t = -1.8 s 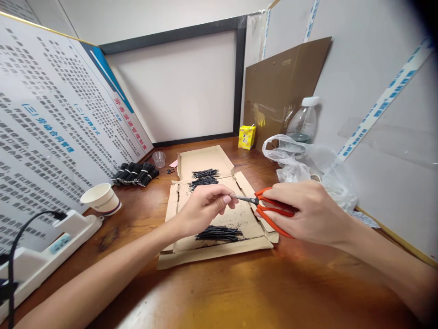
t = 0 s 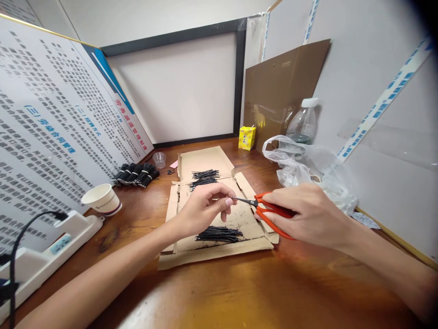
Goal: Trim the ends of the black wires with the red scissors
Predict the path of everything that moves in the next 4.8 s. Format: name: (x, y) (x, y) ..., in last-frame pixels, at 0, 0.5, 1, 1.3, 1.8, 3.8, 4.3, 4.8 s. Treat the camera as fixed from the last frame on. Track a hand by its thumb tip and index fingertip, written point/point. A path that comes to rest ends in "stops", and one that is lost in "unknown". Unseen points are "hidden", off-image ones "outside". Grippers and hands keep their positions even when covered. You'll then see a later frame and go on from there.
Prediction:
red scissors: (265, 208) (266, 208) (266, 209) (267, 207) (266, 204) (275, 196) (265, 196) (270, 194)
left hand: (237, 201)/(236, 204) (236, 200)/(237, 204) (234, 201)/(236, 205) (235, 200)/(237, 205) (228, 197)/(230, 201) unknown
right hand: (266, 206)/(269, 213) (267, 208)/(268, 212) (266, 206)/(267, 211) (268, 205)/(269, 211) (265, 201)/(268, 209) (268, 194)/(273, 200) (271, 193)/(270, 199) (269, 193)/(269, 198)

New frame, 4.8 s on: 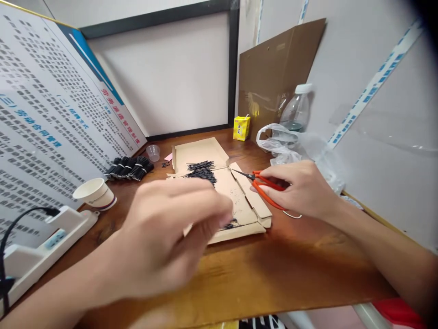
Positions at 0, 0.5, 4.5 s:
red scissors: (260, 183) (255, 187) (269, 195)
left hand: (216, 213)/(215, 228) (217, 197)/(207, 210) (246, 204)/(263, 213)
right hand: (260, 181)/(259, 187) (253, 185)/(254, 190) (251, 189)/(262, 198)

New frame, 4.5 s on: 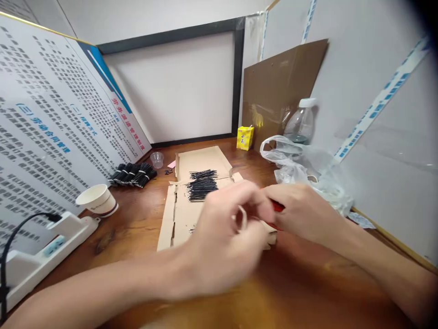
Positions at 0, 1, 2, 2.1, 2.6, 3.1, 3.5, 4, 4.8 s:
red scissors: (277, 207) (259, 203) (253, 216) stops
left hand: (253, 217)/(272, 228) (216, 214)/(220, 216) (222, 210)/(226, 216) (221, 209)/(226, 215) (221, 210)/(226, 215) (222, 210)/(226, 216) (223, 213)/(227, 218) stops
right hand: (258, 199)/(269, 209) (257, 204)/(259, 207) (253, 215)/(253, 221) (252, 214)/(258, 222) (256, 216)/(261, 224) (252, 217)/(252, 219) (252, 216)/(253, 221) (254, 216)/(257, 222) (255, 216)/(258, 221)

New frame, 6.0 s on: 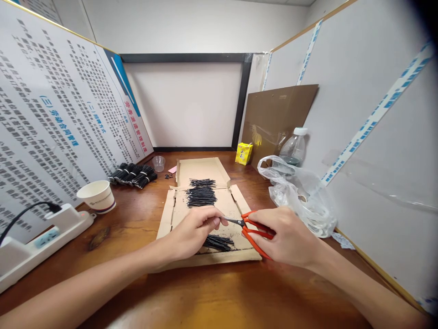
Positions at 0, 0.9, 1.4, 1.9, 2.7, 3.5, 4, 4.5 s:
red scissors: (250, 228) (250, 229) (250, 228) (250, 230) (252, 220) (252, 217) (256, 212) (269, 215)
left hand: (220, 219)/(226, 230) (220, 220)/(226, 232) (221, 220)/(226, 231) (221, 220)/(226, 231) (200, 203)/(208, 207) (209, 203)/(208, 207) unknown
right hand: (252, 228)/(260, 237) (251, 227)/(261, 239) (252, 228)/(259, 238) (251, 227)/(262, 240) (251, 218)/(253, 225) (251, 214)/(252, 219) (255, 211)/(256, 215) (258, 205)/(265, 215)

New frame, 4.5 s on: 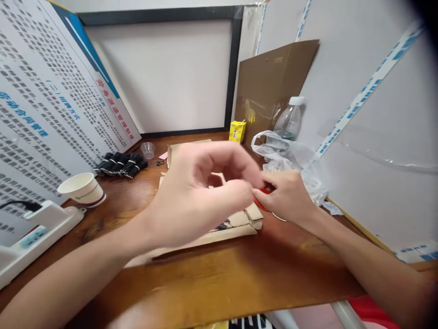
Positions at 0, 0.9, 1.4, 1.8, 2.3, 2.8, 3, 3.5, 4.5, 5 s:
red scissors: (261, 193) (250, 184) (250, 191) stops
left hand: (237, 187)/(245, 196) (206, 213)/(209, 220) (220, 187)/(220, 190) (222, 186)/(219, 186) (224, 186)/(221, 187) (223, 184)/(221, 185) (223, 184)/(221, 185) (223, 185)/(222, 186) stops
right hand: (250, 184)/(258, 193) (249, 184)/(252, 190) (249, 191)/(249, 194) (248, 192)/(248, 194) (248, 192)/(248, 196) (250, 190)/(251, 198) (249, 192)/(250, 197) (250, 193)/(248, 198) (250, 191)/(253, 200) (249, 192)/(250, 198)

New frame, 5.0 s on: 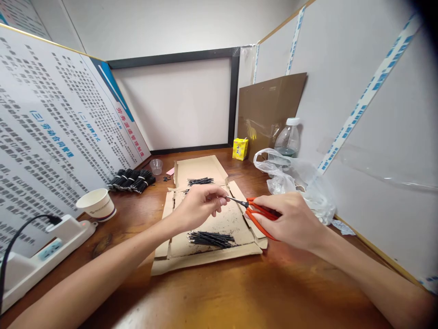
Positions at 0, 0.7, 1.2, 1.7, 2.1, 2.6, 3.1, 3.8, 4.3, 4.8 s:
left hand: (228, 202)/(228, 204) (225, 201)/(228, 204) (226, 200)/(229, 203) (225, 201)/(228, 205) (224, 201)/(229, 205) (225, 201)/(229, 205) (204, 201)/(208, 205) (217, 227)/(218, 227) (211, 226)/(214, 232) (219, 198)/(224, 204)

